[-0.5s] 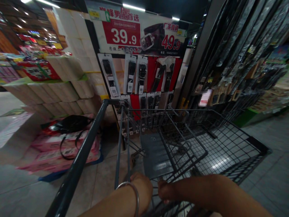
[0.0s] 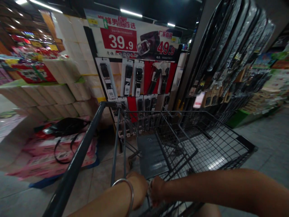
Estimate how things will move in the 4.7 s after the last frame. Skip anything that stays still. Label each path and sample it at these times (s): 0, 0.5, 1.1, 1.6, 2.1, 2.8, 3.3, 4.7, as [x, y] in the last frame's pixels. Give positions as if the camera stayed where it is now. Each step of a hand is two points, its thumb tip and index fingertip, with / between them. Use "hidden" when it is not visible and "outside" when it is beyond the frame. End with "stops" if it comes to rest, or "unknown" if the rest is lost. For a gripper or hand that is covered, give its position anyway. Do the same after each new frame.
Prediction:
crumpled white wipe: hidden [151, 193] [155, 168] [135, 182] [143, 178] [153, 174] hidden hidden
left hand: [130, 212]/[141, 196] [150, 178]/[150, 177] [130, 150]/[129, 148] [130, 150]/[130, 150] [130, 151]/[130, 150] [130, 151]/[131, 151] [131, 149]/[130, 151] [130, 152]/[130, 151]

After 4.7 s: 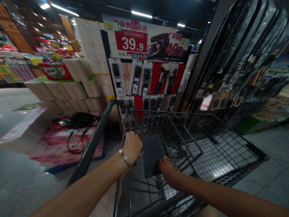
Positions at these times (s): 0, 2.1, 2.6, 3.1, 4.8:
crumpled white wipe: hidden hidden hidden [183, 154] [203, 162]
left hand: [137, 146]/[137, 145] [134, 188]/[143, 183] [134, 187]/[144, 182] [143, 182]/[146, 179] unknown
right hand: [163, 176]/[158, 168] [163, 178]/[159, 175] [154, 182]/[154, 184] [192, 161]/[182, 156] [200, 161]/[195, 157]

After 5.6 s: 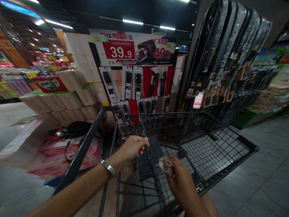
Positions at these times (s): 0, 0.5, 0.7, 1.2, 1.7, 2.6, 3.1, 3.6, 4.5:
crumpled white wipe: [165, 165] [154, 171] [153, 183] [153, 174] [137, 179] [144, 165] [141, 174] [141, 160] [147, 173]
shopping cart's gray folding child seat: [148, 157] [147, 157] [147, 157] [145, 159] [137, 160] [138, 157] [138, 155] [138, 155] hidden
left hand: [151, 138]/[148, 147] [149, 139]/[145, 148] [143, 142]/[138, 152] [120, 150]/[116, 158] [120, 150]/[117, 157] [119, 149]/[115, 146] stops
right hand: [169, 173]/[160, 168] [158, 177]/[153, 181] [160, 187]/[154, 189] [158, 179]/[156, 185] [142, 189]/[138, 186] [146, 175]/[144, 171] [149, 184]/[144, 183] [142, 168]/[141, 167] [146, 177]/[146, 172]

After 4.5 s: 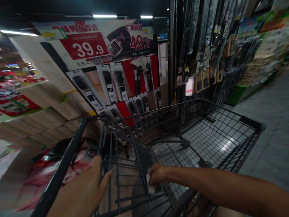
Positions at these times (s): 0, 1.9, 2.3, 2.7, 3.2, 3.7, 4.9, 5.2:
crumpled white wipe: [150, 181] [152, 164] [148, 163] [137, 148] [147, 158] [144, 152] [137, 146] [139, 147]
shopping cart's gray folding child seat: hidden hidden [143, 173] [143, 173] [142, 174] [138, 174] [131, 175] [131, 175]
right hand: [149, 185]/[148, 180] [156, 170]/[151, 170] [150, 169]/[146, 168] [137, 153]/[133, 150] [150, 160]/[147, 164] [147, 155]/[142, 156] [138, 146]/[136, 150] [140, 148]/[138, 153]

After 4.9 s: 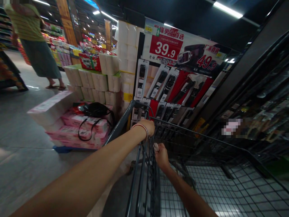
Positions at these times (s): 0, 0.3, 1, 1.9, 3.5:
crumpled white wipe: [156, 147] [157, 150] [156, 140] [159, 146] [159, 147]
shopping cart's gray folding child seat: [151, 172] [151, 172] [153, 173] [154, 170] [156, 167]
right hand: [157, 148]/[153, 151] [158, 151]/[154, 155] [157, 142]/[154, 143] [160, 148]/[157, 149] [156, 152]/[157, 151]

